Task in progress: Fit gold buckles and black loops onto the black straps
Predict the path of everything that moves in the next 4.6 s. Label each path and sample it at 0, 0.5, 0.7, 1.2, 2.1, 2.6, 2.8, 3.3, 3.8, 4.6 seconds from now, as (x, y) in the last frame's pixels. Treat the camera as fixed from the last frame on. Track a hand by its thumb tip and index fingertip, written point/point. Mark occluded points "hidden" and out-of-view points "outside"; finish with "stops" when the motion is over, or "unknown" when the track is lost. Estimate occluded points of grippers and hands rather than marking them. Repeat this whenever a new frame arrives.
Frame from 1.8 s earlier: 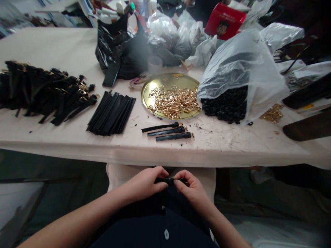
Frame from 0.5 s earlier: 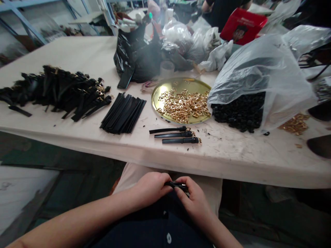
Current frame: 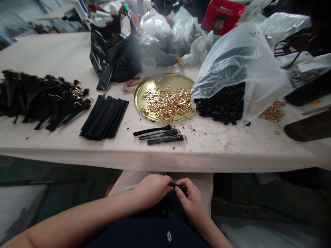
black strap with gold buckle: (173, 185) (172, 193) (164, 190) (159, 189) (156, 185) (157, 186) (150, 189) (151, 174) (161, 186) (164, 154)
left hand: (171, 189)/(172, 189) (168, 196)/(167, 196) (161, 195)/(165, 188) (159, 197)/(165, 188) (160, 200)/(163, 192) (161, 181)/(165, 188) (157, 189)/(160, 193) (155, 152)/(163, 168) (153, 191)/(151, 194) (163, 156)/(160, 159)
right hand: (176, 188)/(176, 189) (176, 193)/(179, 197) (170, 190)/(173, 195) (165, 188)/(167, 193) (162, 191)/(165, 194) (169, 192)/(166, 191) (169, 194)/(168, 193) (168, 184)/(174, 183) (172, 190)/(171, 189) (172, 158)/(170, 157)

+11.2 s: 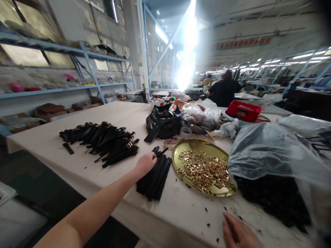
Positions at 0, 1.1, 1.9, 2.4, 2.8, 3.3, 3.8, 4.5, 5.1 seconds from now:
flat black strap: (159, 154) (188, 216) (179, 219) (188, 236) (194, 232) (199, 227) outside outside outside
small black loop: hidden hidden hidden hidden hidden (252, 191) (233, 227) (219, 241) (215, 236)
left hand: (156, 157)/(156, 158) (187, 222)/(191, 212) (184, 213)/(186, 209) (196, 227)/(195, 221) (201, 225)/(199, 221) (206, 218)/(204, 217) (217, 240)/(209, 241) outside outside
right hand: (223, 226)/(223, 214) (222, 195)/(221, 189) (222, 187)/(219, 187) (233, 198)/(232, 192) (272, 200)/(267, 203) (251, 191)/(253, 190) (234, 223)/(237, 234) (221, 239)/(220, 245) (214, 234)/(214, 236)

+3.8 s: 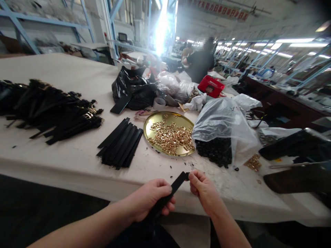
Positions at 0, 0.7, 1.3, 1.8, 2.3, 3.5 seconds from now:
flat black strap: (167, 196) (157, 214) (157, 202) (158, 202) (158, 221) (162, 189)
small black loop: (188, 176) (177, 188) (174, 185) (178, 189) (183, 196) hidden
left hand: (175, 188)/(169, 190) (166, 205)/(172, 205) (164, 199)/(171, 200) (162, 205)/(166, 206) (166, 208)/(175, 214) (164, 192)/(167, 192)
right hand: (189, 174)/(190, 181) (179, 186)/(177, 190) (174, 184)/(174, 186) (178, 184)/(178, 191) (184, 191)/(186, 199) (193, 184)/(184, 180)

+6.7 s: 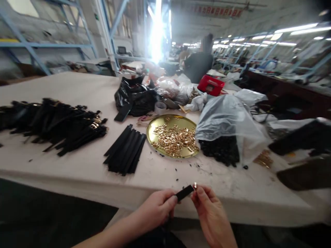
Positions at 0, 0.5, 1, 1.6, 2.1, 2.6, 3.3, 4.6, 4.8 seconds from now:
flat black strap: (177, 198) (183, 195) (181, 197) (181, 199) (178, 190) (185, 182) (182, 174) (185, 188) (183, 183)
gold buckle: (195, 186) (182, 195) (180, 196) (178, 196) (180, 189) (184, 180) (184, 172) (187, 187) (186, 183)
small black loop: hidden hidden hidden hidden hidden hidden (215, 148) (193, 187) (189, 183)
left hand: (179, 198)/(179, 207) (184, 199)/(182, 202) (183, 198)/(178, 201) (185, 200)/(175, 203) (184, 194)/(179, 191) (188, 182)/(189, 186) (187, 172)/(184, 179) (189, 189)/(186, 196) (187, 186)/(187, 188)
right hand: (197, 192)/(198, 190) (185, 196)/(184, 194) (188, 193)/(188, 203) (188, 205)/(183, 201) (191, 193)/(184, 199) (195, 183)/(190, 188) (213, 149)/(213, 149) (195, 185)/(196, 184) (191, 185)/(192, 187)

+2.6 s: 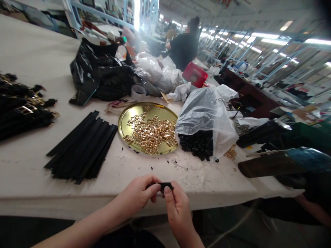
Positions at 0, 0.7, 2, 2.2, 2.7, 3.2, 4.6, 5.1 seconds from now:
flat black strap: (158, 187) (155, 177) (157, 194) (155, 189) (148, 200) (143, 224) (139, 233) (140, 242)
gold buckle: (157, 185) (158, 175) (160, 193) (159, 189) (156, 200) (159, 216) (161, 232) (160, 240)
small black loop: hidden (192, 144) (167, 192) (162, 187) (156, 207) (152, 224) (145, 235) (145, 243)
left hand: (161, 187)/(162, 190) (161, 176)/(157, 183) (162, 196)/(159, 203) (159, 193)/(160, 194) (154, 203)/(153, 195) (148, 239)/(155, 222) (140, 245)/(144, 237) outside/(143, 247)
right hand: (169, 188)/(163, 193) (190, 145)/(190, 144) (169, 191)/(170, 187) (165, 191)/(166, 191) (157, 205)/(155, 195) (155, 223)/(159, 214) (149, 234)/(150, 232) (149, 241)/(151, 237)

